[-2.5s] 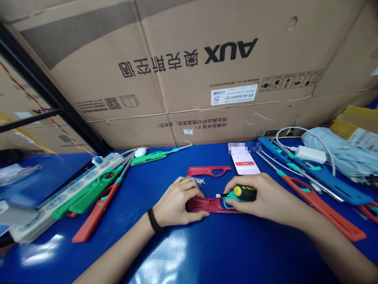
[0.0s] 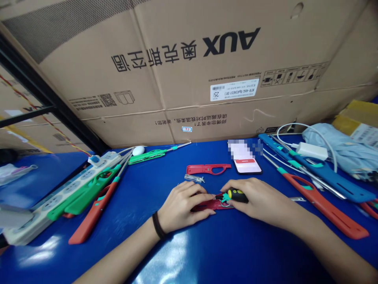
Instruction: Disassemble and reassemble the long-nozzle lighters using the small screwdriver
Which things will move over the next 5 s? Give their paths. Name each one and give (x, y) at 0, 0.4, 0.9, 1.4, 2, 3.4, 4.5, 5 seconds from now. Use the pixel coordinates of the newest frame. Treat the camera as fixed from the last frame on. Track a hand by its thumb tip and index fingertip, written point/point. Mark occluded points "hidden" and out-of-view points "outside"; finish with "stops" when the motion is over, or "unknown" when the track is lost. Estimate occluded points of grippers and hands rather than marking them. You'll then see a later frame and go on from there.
black and yellow screwdriver: (237, 196) (238, 194) (240, 192) (241, 193) (242, 193) (242, 194) (240, 186) (248, 189)
red lighter casing half: (215, 204) (214, 205) (215, 204) (220, 203) (220, 202) (217, 203) (220, 199) (220, 198)
left hand: (215, 213)/(215, 199) (215, 214)/(215, 199) (215, 214)/(216, 199) (219, 210)/(226, 207) (219, 209)/(225, 209) (219, 209)/(223, 198) (221, 209)/(225, 201) (219, 210)/(225, 196)
right hand: (231, 200)/(222, 197) (229, 201)/(222, 197) (230, 200)/(222, 196) (232, 201)/(226, 200) (232, 200)/(224, 199) (234, 201)/(224, 198) (235, 202)/(231, 195) (241, 206)/(243, 198)

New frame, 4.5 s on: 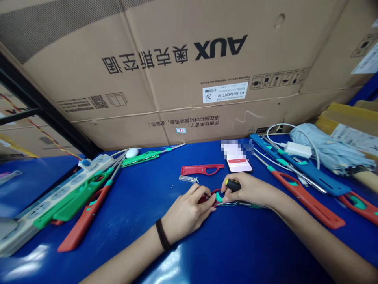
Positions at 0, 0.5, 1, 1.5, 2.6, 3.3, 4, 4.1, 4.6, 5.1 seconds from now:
black and yellow screwdriver: (232, 185) (240, 188) (238, 190) (236, 190) (233, 190) (234, 188) (233, 191) (232, 194) (233, 191) (233, 189)
right hand: (228, 200)/(224, 194) (233, 204)/(235, 197) (239, 199)/(235, 196) (237, 196)/(234, 196) (229, 198)/(230, 197) (231, 192)/(228, 195) (231, 195)/(229, 199) (232, 195)/(230, 200) (231, 196)/(229, 197) (233, 194)/(229, 195)

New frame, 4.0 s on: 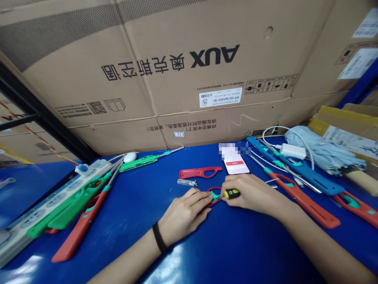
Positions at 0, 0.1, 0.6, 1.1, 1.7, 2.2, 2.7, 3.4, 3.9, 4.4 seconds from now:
black and yellow screwdriver: (232, 193) (230, 196) (231, 193) (231, 191) (234, 191) (241, 187) (240, 187) (243, 185) (242, 181) (234, 183)
teal trigger and wired nozzle assembly: (214, 196) (214, 197) (214, 196) (215, 196) (213, 195) (214, 196) (211, 196) (210, 195) (210, 195) (206, 195)
left hand: (210, 210)/(216, 199) (210, 210)/(216, 200) (210, 210)/(216, 199) (210, 210)/(216, 199) (208, 211)/(217, 202) (208, 211)/(218, 204) (203, 207)/(215, 204) (202, 206)/(214, 203) (202, 206)/(213, 202) (198, 205)/(209, 203)
right hand: (230, 197)/(228, 202) (230, 198)/(229, 203) (230, 199)/(228, 200) (231, 197)/(227, 198) (233, 196)/(227, 197) (243, 195)/(237, 192) (237, 193)/(233, 194) (235, 194)/(235, 193) (230, 190)/(230, 192) (224, 195)/(226, 195)

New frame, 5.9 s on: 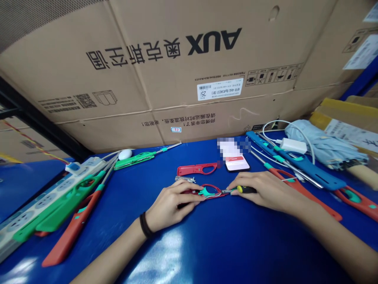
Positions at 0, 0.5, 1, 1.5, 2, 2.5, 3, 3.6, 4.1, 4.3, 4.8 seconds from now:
black and yellow screwdriver: (246, 189) (247, 188) (244, 195) (241, 197) (240, 200) (241, 195) (244, 191) (247, 187) (254, 184) (260, 182) (251, 184)
left hand: (197, 202)/(209, 199) (197, 202)/(209, 200) (191, 198)/(202, 198) (190, 198)/(200, 198) (189, 198)/(200, 198) (190, 199)/(200, 198) (191, 200)/(200, 198) (192, 203)/(197, 190) (193, 205)/(197, 188) (194, 206)/(196, 184) (183, 182)/(185, 177)
right hand: (235, 193)/(228, 192) (236, 193)/(230, 193) (233, 198)/(225, 198) (235, 198)/(227, 200) (237, 201)/(227, 201) (231, 199)/(225, 197) (231, 199)/(224, 186) (238, 192)/(233, 189) (243, 191)/(239, 189) (245, 193)/(242, 184) (237, 189)/(235, 184)

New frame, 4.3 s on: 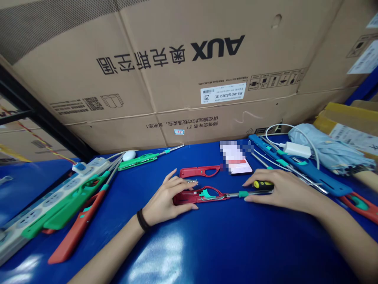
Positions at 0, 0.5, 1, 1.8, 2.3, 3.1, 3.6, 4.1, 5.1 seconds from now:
black and yellow screwdriver: (263, 185) (254, 188) (225, 185) (221, 203) (215, 204) (215, 204) (218, 203) (220, 203) (214, 205)
red lighter casing half: (200, 196) (199, 196) (199, 197) (203, 207) stops
teal trigger and wired nozzle assembly: (206, 194) (205, 194) (206, 194) (207, 202) hidden hidden hidden hidden hidden
clear lighter fuel tank: (190, 182) (187, 182) (186, 185) (180, 188) (180, 188) (188, 198) (191, 210) stops
left hand: (196, 208)/(198, 186) (186, 184)/(188, 179) (185, 186)/(185, 182) (181, 193)/(183, 188) (162, 179)/(162, 178) (187, 202)/(189, 197) (193, 217)/(196, 209) stops
right hand: (248, 196)/(245, 187) (240, 193)/(237, 187) (213, 197)/(212, 185) (213, 207)/(209, 208) (216, 208)/(214, 211) (215, 210)/(211, 212) (217, 210)/(210, 211) (218, 209)/(210, 209) (217, 215)/(215, 211)

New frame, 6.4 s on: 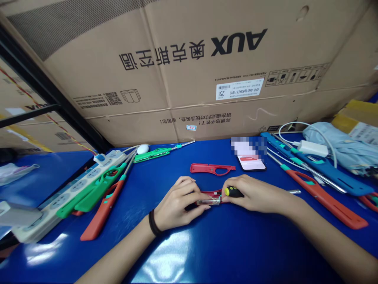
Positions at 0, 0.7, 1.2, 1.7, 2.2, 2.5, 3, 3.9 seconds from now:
clear lighter fuel tank: (209, 201) (209, 201) (208, 200) (209, 200) (210, 199) (212, 199) (211, 198) (206, 194)
left hand: (208, 206)/(213, 199) (209, 206)/(214, 198) (209, 205)/(213, 196) (208, 204)/(213, 195) (207, 203)/(214, 195) (208, 203)/(215, 196) (205, 198)/(214, 198) (207, 198)/(214, 193)

